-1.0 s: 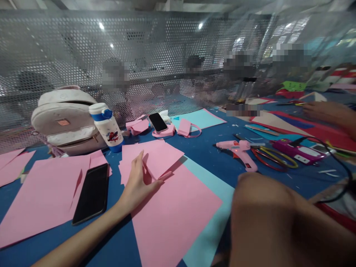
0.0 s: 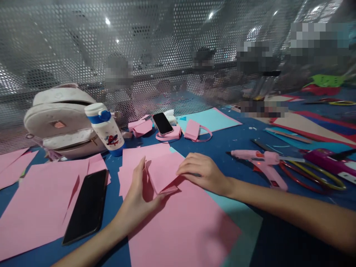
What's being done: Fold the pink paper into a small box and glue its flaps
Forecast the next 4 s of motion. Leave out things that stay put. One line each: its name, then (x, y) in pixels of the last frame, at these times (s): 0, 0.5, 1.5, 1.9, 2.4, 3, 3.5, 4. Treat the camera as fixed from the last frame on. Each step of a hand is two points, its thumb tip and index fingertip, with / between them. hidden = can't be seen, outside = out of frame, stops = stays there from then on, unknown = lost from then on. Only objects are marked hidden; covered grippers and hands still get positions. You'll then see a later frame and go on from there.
folded pink paper box: (164, 172) (167, 177) stops
left hand: (165, 189)/(144, 158) (159, 182)/(146, 156) (160, 186)/(148, 158) (159, 182)/(148, 159) (159, 181)/(149, 159) (158, 180)/(148, 159) (158, 180)/(148, 159) (163, 183)/(147, 159)
right hand: (181, 173)/(177, 175) (184, 178)/(179, 181) (184, 183)/(180, 184) (182, 186)/(179, 187) (183, 189)/(178, 189) (183, 190)/(177, 189) (183, 190)/(177, 190) (182, 193)/(177, 192)

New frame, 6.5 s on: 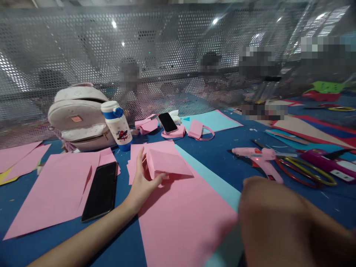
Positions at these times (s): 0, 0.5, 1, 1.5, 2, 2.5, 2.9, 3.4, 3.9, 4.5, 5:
left hand: (165, 170)/(144, 146) (164, 171)/(142, 145) (170, 176)/(146, 145) (168, 171)/(146, 145) (171, 173)/(147, 146) (172, 175)/(149, 146) (173, 177)/(148, 148) (173, 176)/(149, 147) (173, 177)/(150, 147) (176, 178)/(153, 147) (175, 179)/(153, 148)

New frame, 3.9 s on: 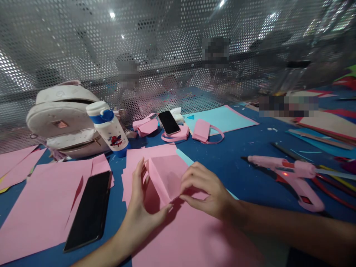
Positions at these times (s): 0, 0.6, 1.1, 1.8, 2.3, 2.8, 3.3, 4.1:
folded pink paper box: (167, 176) (168, 177) (170, 179) stops
left hand: (172, 199)/(143, 159) (176, 201)/(147, 160) (175, 201)/(148, 160) (176, 201)/(151, 160) (177, 202)/(152, 160) (176, 201)/(152, 160) (178, 202)/(153, 161) (180, 204)/(154, 162)
right hand: (180, 194)/(182, 194) (179, 198)/(179, 198) (179, 199)/(180, 200) stops

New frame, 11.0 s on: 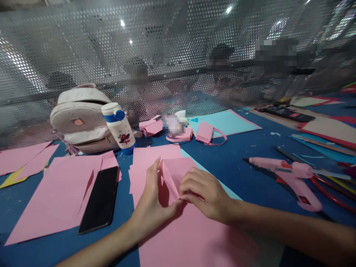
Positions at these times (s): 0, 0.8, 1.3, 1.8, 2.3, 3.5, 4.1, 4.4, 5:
left hand: (183, 197)/(161, 158) (184, 196)/(160, 157) (184, 197)/(159, 157) (180, 193)/(157, 156) (180, 193)/(158, 156) (178, 193)/(157, 157) (175, 188)/(154, 155) (174, 188)/(152, 155) (177, 193)/(157, 157)
right hand: (182, 192)/(183, 197) (182, 192)/(185, 195) (182, 195)/(184, 197) (182, 190)/(184, 192) (182, 190)/(185, 192) (186, 186)/(188, 192) (185, 182)/(189, 185) (184, 182)/(186, 184) (185, 185)/(188, 190)

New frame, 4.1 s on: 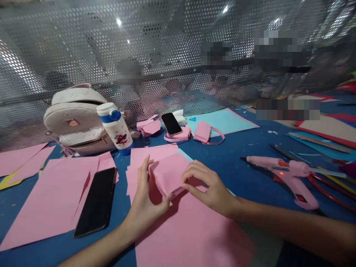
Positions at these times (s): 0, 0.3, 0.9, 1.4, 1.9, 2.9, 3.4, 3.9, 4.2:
left hand: (172, 189)/(151, 156) (171, 189)/(148, 156) (174, 194)/(154, 158) (170, 188)/(150, 156) (171, 190)/(152, 157) (169, 187)/(150, 157) (170, 187)/(150, 156) (166, 182)/(147, 156) (166, 182)/(147, 156)
right hand: (183, 182)/(186, 186) (181, 182)/(184, 185) (182, 186)/(185, 191) (181, 180)/(183, 180) (183, 178)/(185, 183) (186, 176)/(186, 180) (183, 177)/(184, 179) (186, 175)/(188, 179) (186, 177)/(189, 180)

